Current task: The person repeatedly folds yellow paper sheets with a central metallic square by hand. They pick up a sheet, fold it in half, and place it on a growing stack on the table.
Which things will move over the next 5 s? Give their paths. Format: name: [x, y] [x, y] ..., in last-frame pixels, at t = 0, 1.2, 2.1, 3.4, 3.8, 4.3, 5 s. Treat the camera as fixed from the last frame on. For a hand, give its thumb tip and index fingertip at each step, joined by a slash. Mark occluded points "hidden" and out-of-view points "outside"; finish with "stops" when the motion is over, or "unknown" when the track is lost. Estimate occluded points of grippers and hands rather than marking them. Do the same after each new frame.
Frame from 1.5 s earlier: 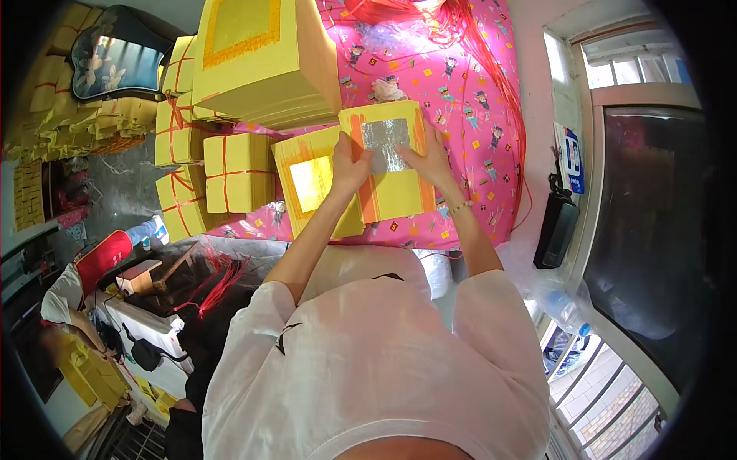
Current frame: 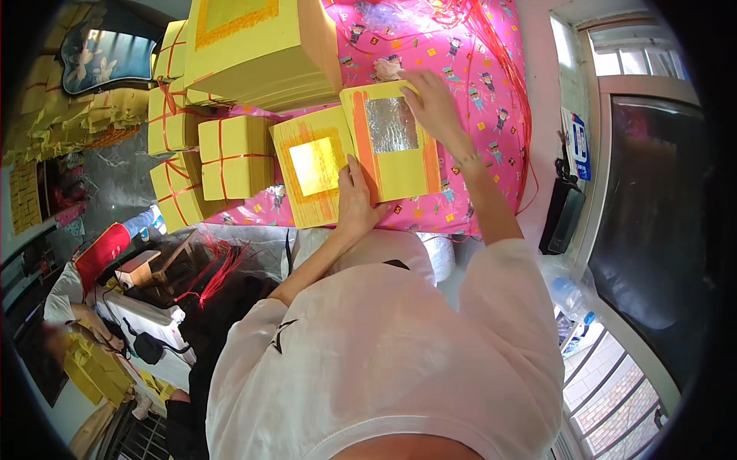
left hand: [388, 203]/[348, 155] [378, 204]/[375, 192] [377, 185]/[370, 187] [384, 182]/[376, 183] [388, 189]/[377, 185] [379, 166]/[380, 151] [379, 201]/[386, 181]
right hand: [404, 88]/[403, 78] [431, 194]/[432, 183] [431, 185]/[433, 182] [418, 191]/[423, 178] [421, 181]/[423, 177] [433, 145]/[451, 116] [417, 133]/[410, 121]

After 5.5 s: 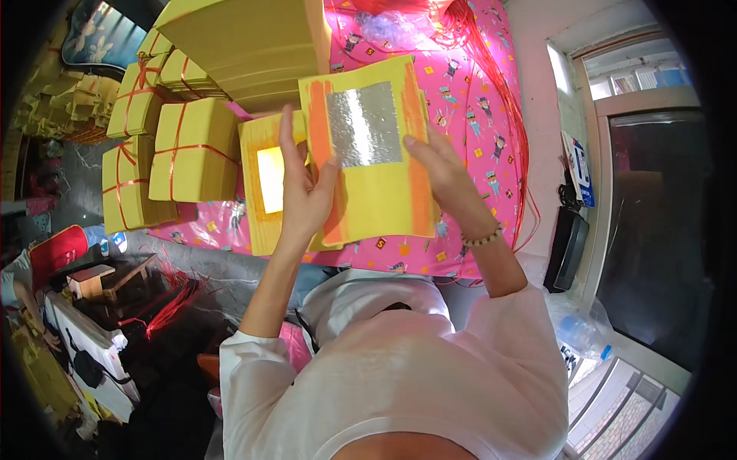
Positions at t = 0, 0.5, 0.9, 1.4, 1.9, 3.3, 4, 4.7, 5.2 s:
yellow paper sheets with silver square and orange side stripes: [368, 152] [375, 162] [393, 192] [397, 200] [396, 206] [397, 204] [464, 103] [479, 117] [487, 124]
yellow paper sheets with silver square: hidden [424, 142] [424, 142] [424, 142] [424, 142] [424, 142] [424, 142] [424, 142] [390, 174]
left hand: [332, 154]/[297, 110] [412, 194]/[392, 180] [403, 201]/[402, 201] [415, 213]/[413, 211] [416, 223]/[415, 218] [418, 223]/[415, 212] [403, 210]/[384, 171] [359, 225]/[350, 198] [364, 221]/[361, 206]
right hand: [406, 153]/[407, 124] [395, 219]/[409, 142] [415, 229]/[425, 166] [429, 226]/[427, 175] [431, 232]/[426, 181] [434, 231]/[423, 181] [499, 114]/[492, 104] [480, 111]/[481, 99] [406, 219]/[409, 203]

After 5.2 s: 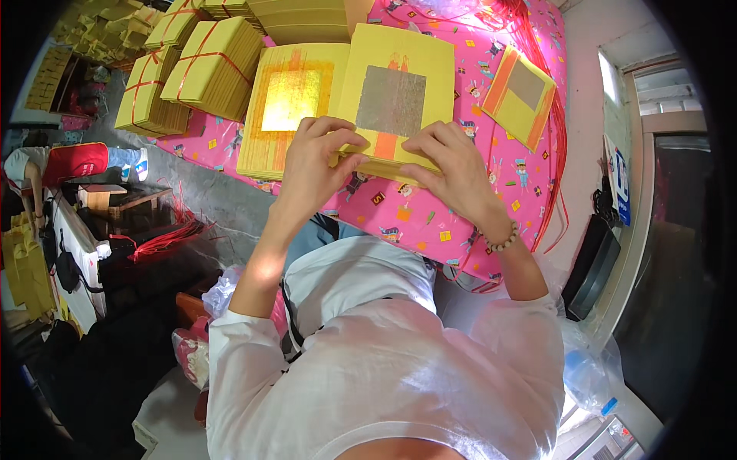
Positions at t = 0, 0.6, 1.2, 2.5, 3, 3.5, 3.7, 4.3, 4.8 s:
yellow paper sheets with silver square: [394, 99] [396, 97] [400, 92] [418, 101] [422, 92] [414, 90] [416, 92] [428, 89] [419, 107]
left hand: [361, 159]/[361, 141] [362, 156]/[358, 142] [373, 147]/[377, 134] [396, 118]/[384, 89] [398, 106]/[391, 83] [408, 76]/[405, 64] [407, 65]/[408, 66] [403, 80]/[406, 59] [393, 96]/[395, 73]
right hand: [410, 169]/[416, 149] [410, 154]/[418, 152] [410, 150]/[421, 149] [411, 132]/[416, 95] [414, 119]/[416, 97] [424, 86]/[423, 72] [427, 83]/[421, 75] [423, 102]/[428, 71] [448, 90]/[439, 75]

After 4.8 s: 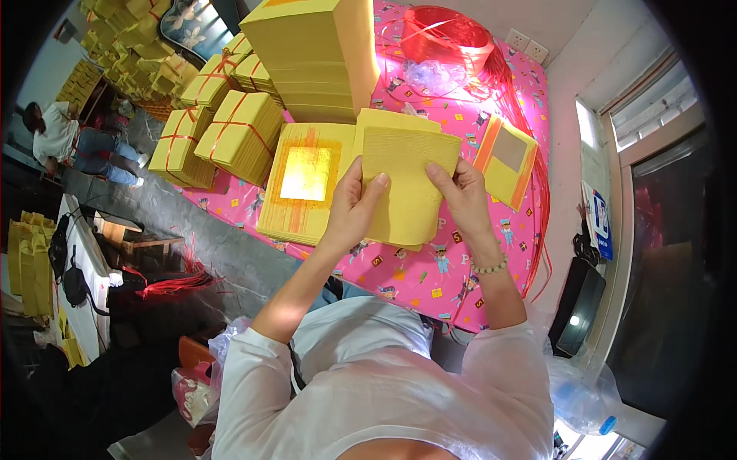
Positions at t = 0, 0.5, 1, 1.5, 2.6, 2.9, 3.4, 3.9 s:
yellow paper sheets with silver square: [405, 184] [401, 192] [428, 203] [412, 200] [493, 198] [480, 218] [491, 218] [491, 218]
left hand: [387, 175]/[390, 155] [382, 180]/[385, 162] [408, 196]/[411, 175] [393, 192]/[394, 171] [389, 174]/[390, 159] [363, 198]/[363, 188] [364, 229]/[366, 210] [362, 229]/[365, 214]
right hand: [431, 167]/[424, 154] [428, 176]/[420, 172] [451, 211]/[443, 205] [437, 234]/[433, 235] [524, 224]/[519, 218] [507, 234]/[517, 229] [427, 232]/[436, 210] [414, 235]/[421, 221]

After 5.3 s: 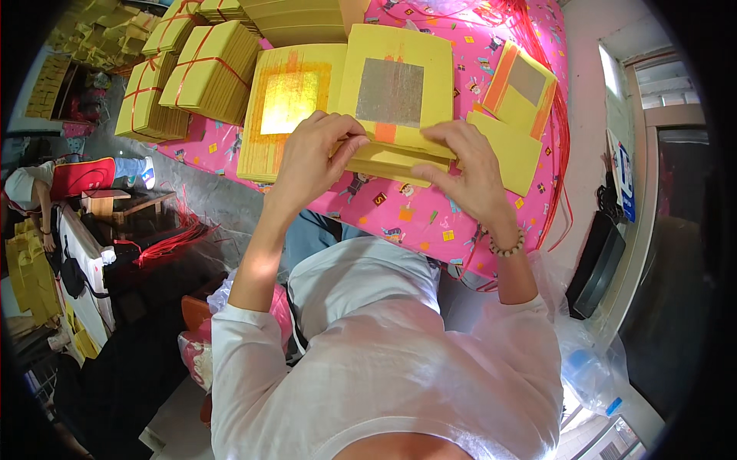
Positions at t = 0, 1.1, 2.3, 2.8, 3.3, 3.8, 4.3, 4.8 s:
yellow paper sheets with silver square: [393, 91] [393, 87] [395, 81] [403, 51] [426, 98] [428, 109] [444, 111] [430, 106]
left hand: [363, 141]/[357, 137] [376, 162]/[378, 142] [376, 159]/[400, 114] [361, 112]/[368, 84] [385, 126]/[368, 85] [404, 127]/[392, 93] [412, 132]/[400, 87] [418, 100]/[417, 75]
right hand: [421, 155]/[436, 141] [436, 163]/[439, 157] [426, 140]/[432, 133] [422, 116]/[460, 70] [418, 149]/[428, 95] [421, 140]/[435, 97] [431, 138]/[439, 111] [436, 109]/[440, 88]

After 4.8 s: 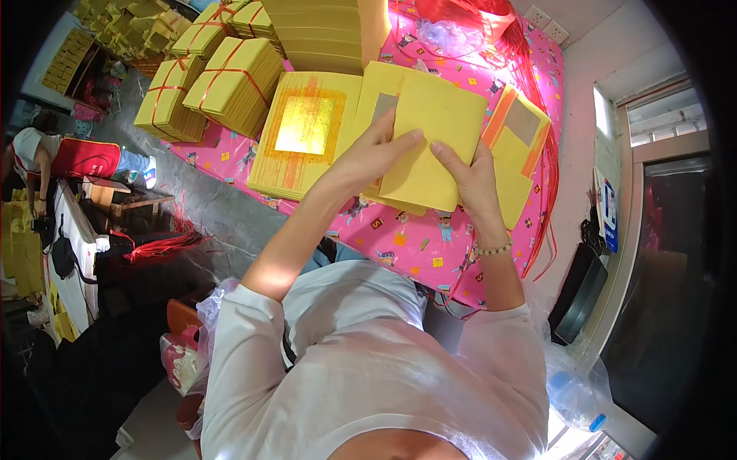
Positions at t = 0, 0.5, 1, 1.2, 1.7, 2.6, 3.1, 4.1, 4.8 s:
yellow paper sheets with silver square: [431, 140] [433, 147] [445, 152] [444, 159] [437, 167] [418, 175] [423, 168] [418, 152] [421, 198]
left hand: [422, 134]/[423, 112] [424, 126]/[426, 115] [424, 142]/[420, 107] [419, 150]/[417, 123] [411, 156]/[414, 131] [402, 155]/[406, 129] [409, 148]/[414, 123] [402, 133]/[406, 116] [417, 173]/[421, 156]
right hand: [436, 143]/[442, 125] [440, 143]/[443, 128] [439, 161]/[450, 136] [438, 170]/[452, 142] [451, 173]/[449, 153] [457, 161]/[444, 157] [446, 171]/[438, 167] [434, 195]/[427, 189] [464, 199]/[463, 189]

